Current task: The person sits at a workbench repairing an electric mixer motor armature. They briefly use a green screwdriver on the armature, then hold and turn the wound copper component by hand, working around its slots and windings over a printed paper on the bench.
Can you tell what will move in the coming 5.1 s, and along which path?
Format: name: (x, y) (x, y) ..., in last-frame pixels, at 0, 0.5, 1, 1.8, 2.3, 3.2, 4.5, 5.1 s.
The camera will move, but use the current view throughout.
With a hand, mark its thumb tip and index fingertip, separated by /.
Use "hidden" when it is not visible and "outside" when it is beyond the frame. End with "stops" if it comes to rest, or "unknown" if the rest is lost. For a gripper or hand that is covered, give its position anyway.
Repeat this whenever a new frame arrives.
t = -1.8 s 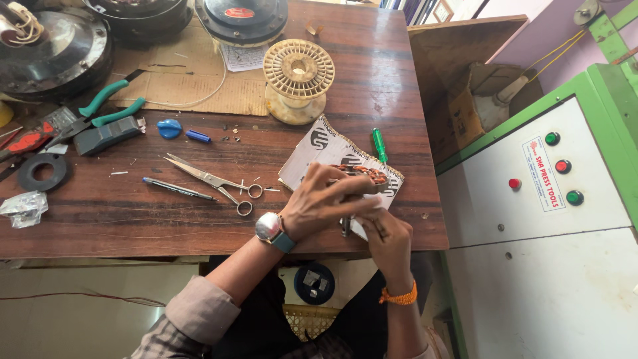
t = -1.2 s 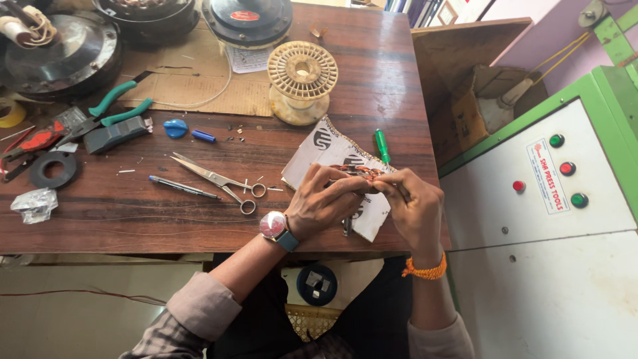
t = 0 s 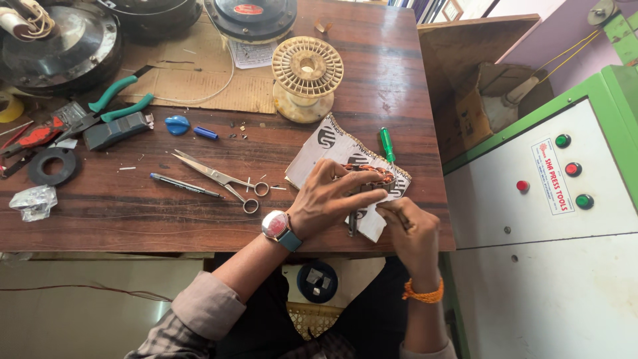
copper-wound motor armature with steel shaft: (363, 178) (364, 179) (362, 179) (363, 178) (365, 178) (364, 179) (355, 181) (334, 177)
left hand: (366, 199)/(386, 194) (362, 205)/(363, 201) (360, 199)/(361, 198) (367, 194)/(381, 183) (360, 203)/(360, 200) (369, 200)/(363, 192) (352, 190)/(372, 183) (324, 186)/(342, 178)
right hand: (381, 208)/(383, 204) (390, 212)/(392, 211) (380, 166)/(382, 162) (385, 211)/(385, 210) (389, 208)/(393, 207) (377, 192)/(381, 189) (356, 207)/(357, 205) (314, 212)/(311, 204)

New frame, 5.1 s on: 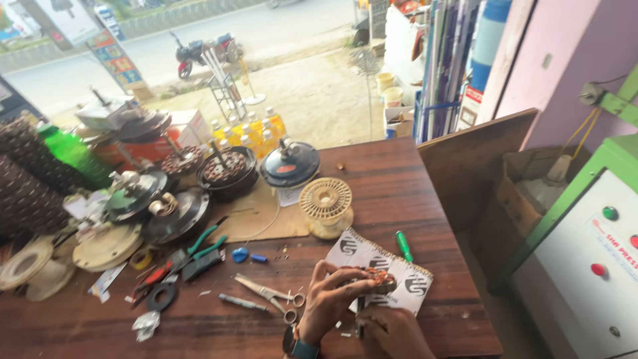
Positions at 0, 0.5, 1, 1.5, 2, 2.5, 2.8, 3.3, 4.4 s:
copper-wound motor armature with steel shaft: (367, 281) (363, 282) (367, 284) (367, 284) (362, 288) (360, 287) (369, 288) (379, 286) (381, 286)
left hand: (361, 291)/(373, 282) (356, 296)/(368, 284) (361, 299)/(372, 286) (362, 302)/(374, 286) (351, 322)/(364, 312) (356, 320)/(353, 310) (359, 313)/(353, 312) (372, 305)/(363, 308) (386, 308)/(378, 306)
right hand: (364, 322)/(360, 313) (357, 332)/(354, 326) (364, 337)/(360, 327) (363, 337)/(360, 328) (357, 341)/(354, 330) (357, 342)/(356, 334) (386, 343)/(378, 334) (397, 305)/(399, 298) (396, 274)/(399, 269)

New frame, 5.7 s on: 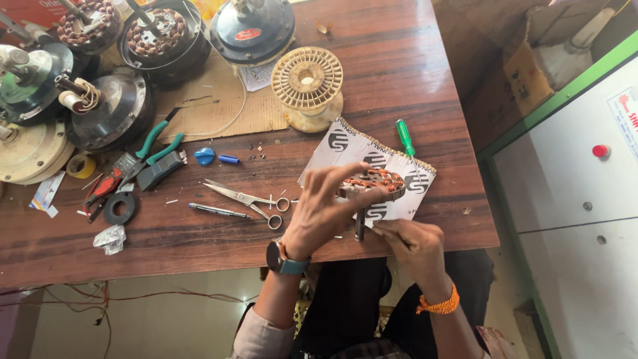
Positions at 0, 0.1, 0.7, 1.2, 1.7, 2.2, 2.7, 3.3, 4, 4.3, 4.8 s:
left hand: (360, 203)/(385, 195) (371, 217)/(395, 210) (375, 203)/(365, 206) (379, 202)/(384, 188) (385, 220)/(399, 208) (377, 200)/(369, 204) (388, 206)/(386, 177) (388, 215)/(392, 210) (384, 201)/(378, 197) (386, 198)/(391, 181) (371, 211)/(389, 198)
right hand: (379, 228)/(378, 221) (379, 232)/(377, 225) (393, 179)/(400, 175) (415, 175)/(418, 169) (393, 223)/(393, 215) (387, 183)/(392, 175) (408, 162)/(415, 159) (397, 220)/(398, 213) (387, 157)/(391, 153) (420, 171)/(424, 166) (382, 217)/(380, 212)

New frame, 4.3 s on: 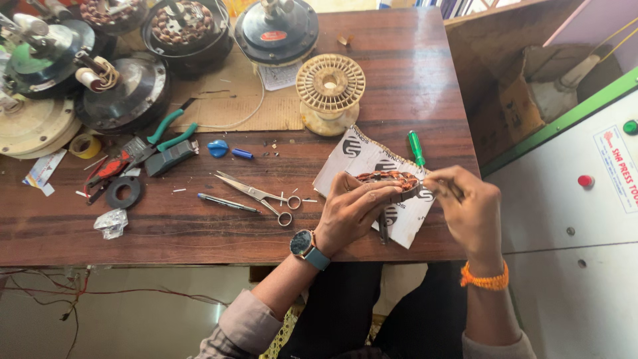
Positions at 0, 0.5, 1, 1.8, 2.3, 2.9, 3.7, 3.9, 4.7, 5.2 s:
left hand: (390, 205)/(398, 189) (373, 217)/(394, 206) (381, 218)/(388, 213) (394, 208)/(388, 198) (386, 207)/(379, 208) (389, 203)/(388, 195) (395, 206)/(398, 191) (385, 206)/(405, 203) (382, 201)/(377, 200) (397, 204)/(400, 177)
right hand: (425, 183)/(429, 178) (382, 224)/(381, 220) (391, 237)/(389, 229) (403, 206)/(408, 199) (401, 197)/(407, 191) (393, 166)/(393, 162) (422, 215)/(422, 211) (395, 220)/(397, 213) (388, 177)/(395, 173) (419, 179)/(423, 176)

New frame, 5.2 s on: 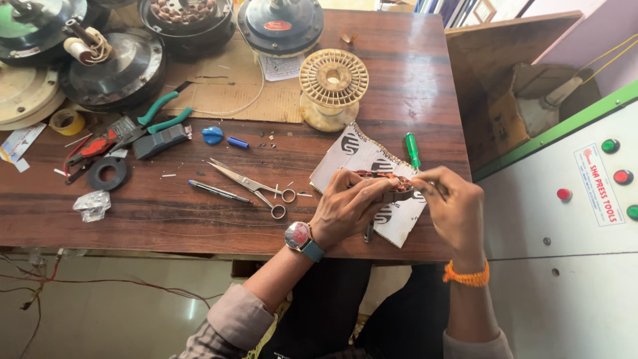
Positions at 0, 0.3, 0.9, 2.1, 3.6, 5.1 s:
left hand: (389, 204)/(395, 177) (383, 211)/(402, 204) (375, 203)/(371, 202) (388, 214)/(407, 212) (391, 202)/(401, 186) (394, 208)/(401, 187)
right hand: (411, 181)/(416, 178) (394, 215)/(396, 212) (401, 203)/(407, 199) (390, 224)/(390, 218) (413, 214)/(416, 210) (422, 200)/(426, 198)

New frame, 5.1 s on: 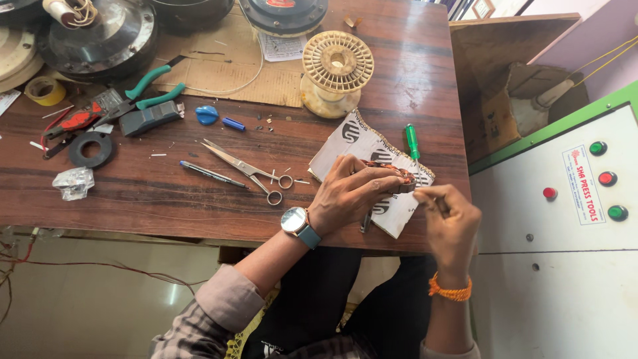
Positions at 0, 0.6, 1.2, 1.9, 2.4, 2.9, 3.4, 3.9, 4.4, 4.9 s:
left hand: (389, 200)/(399, 179) (379, 205)/(393, 202) (389, 202)/(384, 192) (391, 202)/(384, 197) (388, 196)/(378, 193) (387, 203)/(395, 199) (387, 193)/(407, 170) (386, 204)/(411, 202) (384, 198)/(377, 195) (394, 199)/(404, 178)
right hand: (417, 193)/(420, 191) (392, 219)/(395, 217) (407, 184)/(414, 182) (396, 204)/(400, 204) (396, 169)/(405, 165) (407, 167)/(413, 165) (421, 174)/(423, 172) (397, 207)/(400, 206) (408, 187)/(413, 185) (413, 158)/(415, 157)

